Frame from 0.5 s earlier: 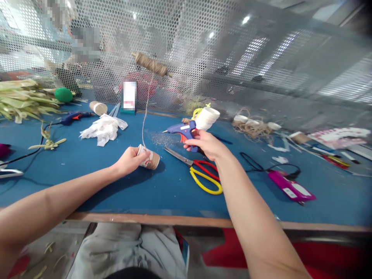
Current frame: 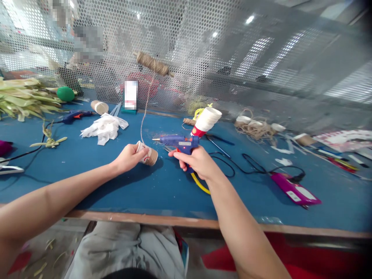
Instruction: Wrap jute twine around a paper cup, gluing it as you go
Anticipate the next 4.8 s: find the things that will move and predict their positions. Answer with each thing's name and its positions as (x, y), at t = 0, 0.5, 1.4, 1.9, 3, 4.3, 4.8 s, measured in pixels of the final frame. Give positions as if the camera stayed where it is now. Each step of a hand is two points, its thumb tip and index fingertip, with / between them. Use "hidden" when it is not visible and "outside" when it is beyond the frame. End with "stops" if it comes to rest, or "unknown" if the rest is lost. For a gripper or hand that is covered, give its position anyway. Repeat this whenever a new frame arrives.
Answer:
blue hot glue gun: (181, 143) (175, 147) (174, 150) (172, 152) (174, 149) (174, 145) (183, 131)
right hand: (173, 153)/(174, 156) (170, 156)/(173, 160) (171, 158)/(174, 165) (170, 160)/(175, 164) (171, 157)/(175, 164) (169, 154)/(173, 160) (180, 135)/(182, 142)

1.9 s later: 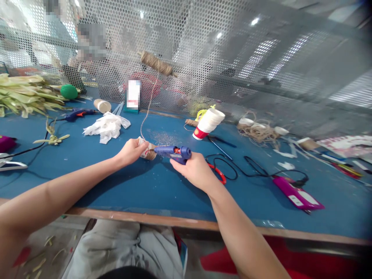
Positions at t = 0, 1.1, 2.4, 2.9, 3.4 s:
paper cup partly wrapped in twine: (148, 150) (148, 151) (150, 152) (153, 155) (157, 160)
blue hot glue gun: (175, 153) (177, 149) (176, 146) (185, 132) (189, 141)
strand of jute twine: (147, 113) (147, 113) (151, 113) (151, 114) (157, 117)
left hand: (148, 144)/(148, 151) (149, 144)/(147, 152) (149, 149)/(148, 156) (151, 151)/(147, 160) (156, 158)/(148, 167)
right hand: (172, 160)/(177, 165) (173, 157)/(177, 165) (171, 155)/(175, 161) (182, 136)/(185, 143) (156, 141)/(152, 142)

